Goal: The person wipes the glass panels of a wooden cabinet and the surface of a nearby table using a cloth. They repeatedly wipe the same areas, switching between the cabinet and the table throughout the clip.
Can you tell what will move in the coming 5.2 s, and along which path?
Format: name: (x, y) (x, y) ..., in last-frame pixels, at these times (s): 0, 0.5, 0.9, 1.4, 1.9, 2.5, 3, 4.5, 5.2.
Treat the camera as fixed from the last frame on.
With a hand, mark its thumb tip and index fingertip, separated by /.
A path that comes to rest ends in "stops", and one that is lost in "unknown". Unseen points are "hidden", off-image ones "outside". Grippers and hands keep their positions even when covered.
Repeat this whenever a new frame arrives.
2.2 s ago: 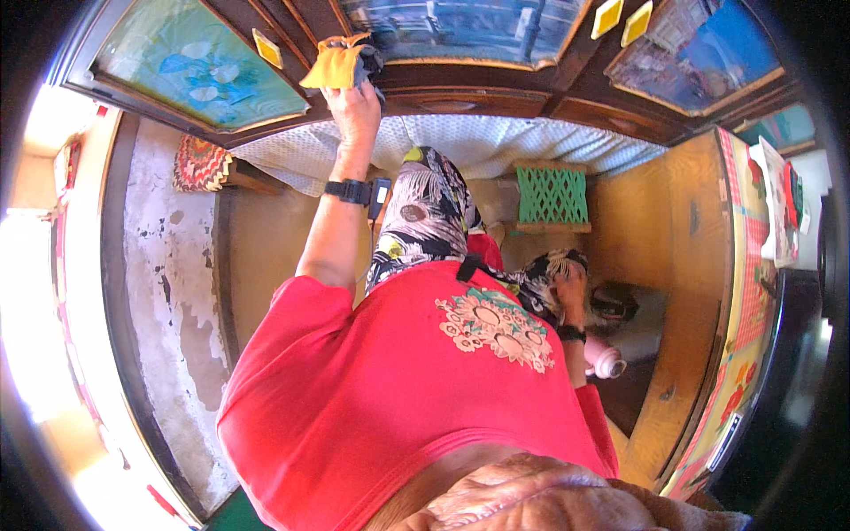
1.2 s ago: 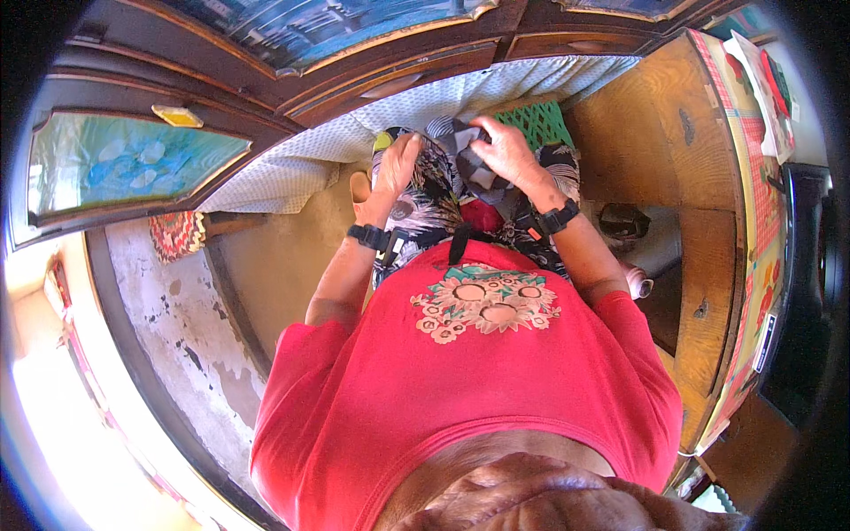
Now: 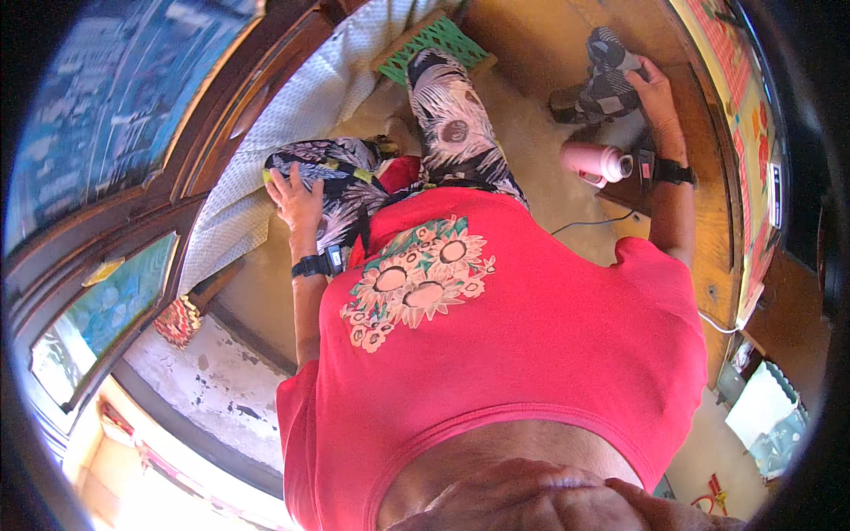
checkered gray and orange cloth: (608, 77) (623, 94) (426, 54) (232, 84) (282, 41) (278, 89) (300, 67) (198, 75) (310, 18)
left hand: (320, 184)/(294, 164) (302, 187)/(280, 170) (304, 187)/(282, 173) (314, 178)/(293, 166) stops
right hand: (625, 70)/(623, 58) (678, 32)/outside unknown

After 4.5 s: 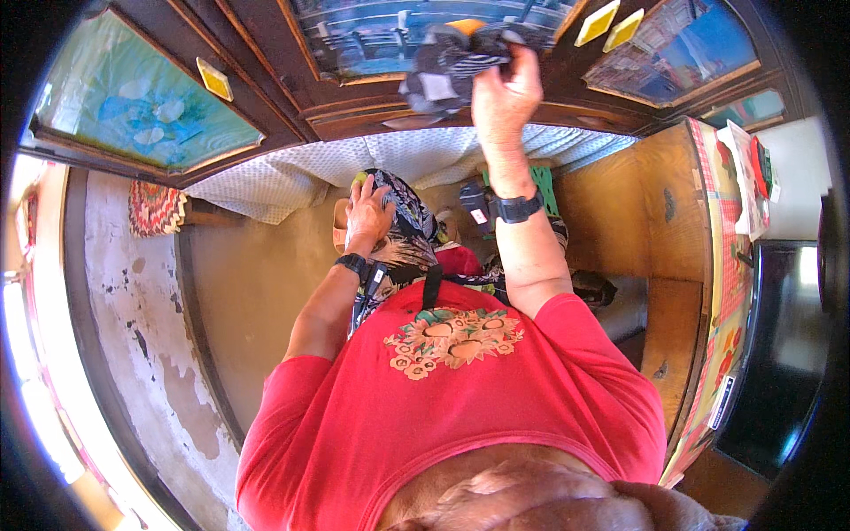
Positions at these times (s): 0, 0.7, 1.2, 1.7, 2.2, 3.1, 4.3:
checkered gray and orange cloth: (454, 64) (513, 104) (508, 114) (550, 83) (487, 186) (351, 37) (497, 171)
left hand: (391, 206)/(387, 188) (389, 206)/(384, 189) (389, 205)/(385, 188) (387, 205)/(384, 189) (398, 214)/(388, 194) (331, 56)/(276, 13) (489, 152)/(495, 134)
right hand: (482, 51)/(495, 38) (530, 85)/(537, 82) (532, 88)/(540, 90) (570, 68)/(582, 64) (497, 168)/(501, 167) (542, 216)/(546, 208) (487, 178)/(510, 118)

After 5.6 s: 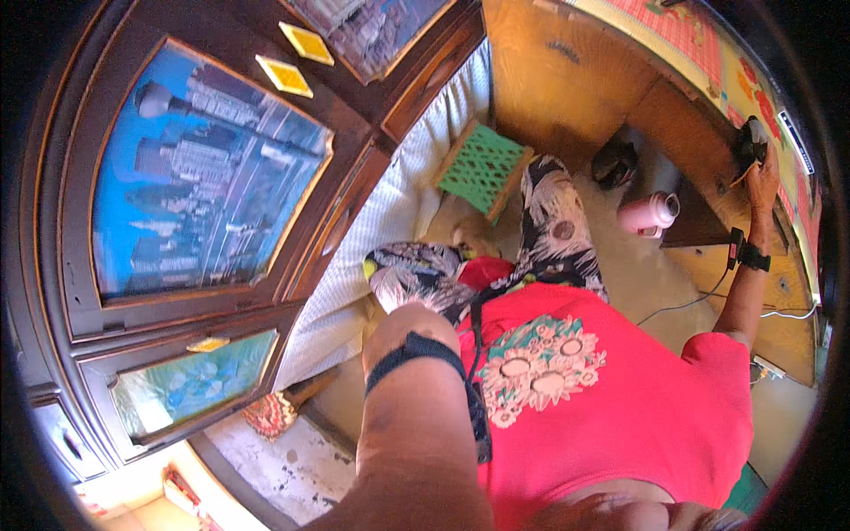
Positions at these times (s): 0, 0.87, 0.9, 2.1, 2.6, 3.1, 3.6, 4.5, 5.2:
checkered gray and orange cloth: (752, 143) (757, 144) (759, 144) (748, 136) (736, 150) (757, 155) (800, 200) (759, 132) (802, 226)
right hand: (760, 158)/(768, 133) (765, 149)/(775, 134) (766, 152)/(776, 136) (763, 141)/(768, 124) (759, 147)/(764, 124) (766, 160)/(771, 138) (800, 213)/(810, 210) (748, 138)/(758, 125) (797, 229)/(807, 223)

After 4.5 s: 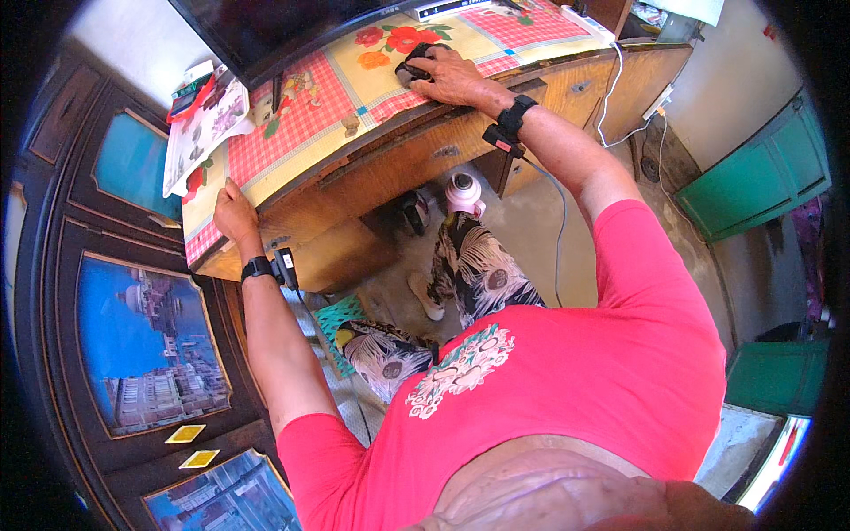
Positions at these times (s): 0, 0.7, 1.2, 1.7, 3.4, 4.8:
checkered gray and orange cloth: (418, 64) (532, 35) (454, 58) (451, 58) (483, 48) (324, 129)
left hand: (229, 177)/(234, 193) (228, 181)/(234, 199) (203, 171)/(212, 178) unknown
right hand: (418, 84)/(414, 60) (532, 44)/(532, 25) (468, 70)/(457, 49) (463, 70)/(452, 47) (489, 59)/(485, 36) (344, 138)/(322, 124)

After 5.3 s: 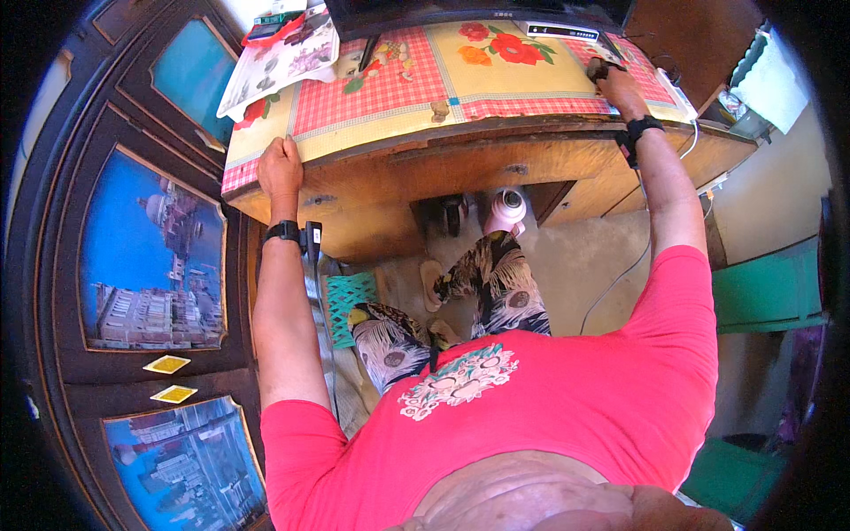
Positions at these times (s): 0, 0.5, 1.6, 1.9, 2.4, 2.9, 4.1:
checkered gray and orange cloth: (602, 70) (488, 58) (393, 99) (389, 95) (256, 131) (307, 128) (285, 109)
left hand: (289, 137)/(285, 153) (290, 134)/(286, 150) (344, 97)/(321, 84) (411, 111)/(408, 87) (271, 130)/(256, 123) (327, 141)/(313, 128) (312, 114)/(305, 104)
right hand: (602, 81)/(609, 78) (500, 72)/(490, 58) (505, 87)/(509, 74) stops

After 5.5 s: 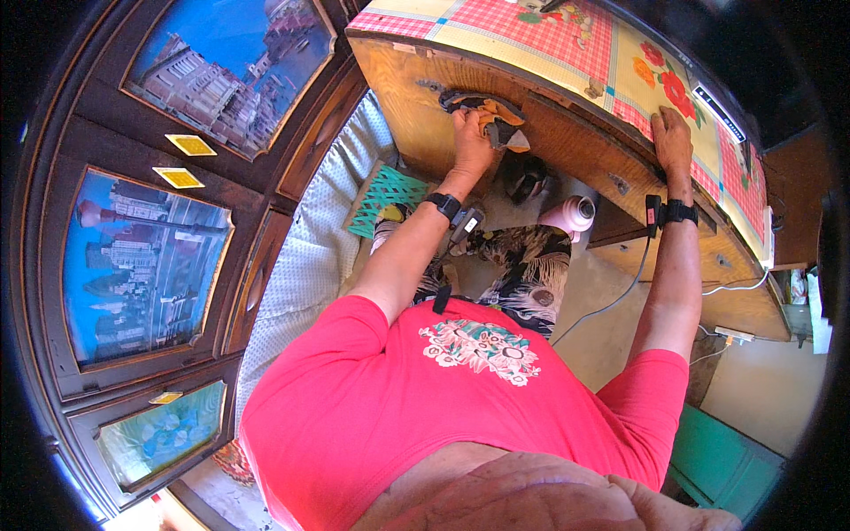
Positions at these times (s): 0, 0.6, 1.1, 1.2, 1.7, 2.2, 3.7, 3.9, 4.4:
checkered gray and orange cloth: (486, 117) (362, 55) (442, 112) (466, 118) (491, 83) (452, 123) (525, 112) (541, 151) (606, 138)
left hand: (492, 130)/(486, 115) (379, 72)/(359, 53) (453, 118)/(447, 110) (479, 123)/(474, 114) (504, 91)/(498, 82) (458, 124)/(453, 120) (536, 126)/(529, 121) (549, 164)/(548, 145) (607, 154)/(605, 137)

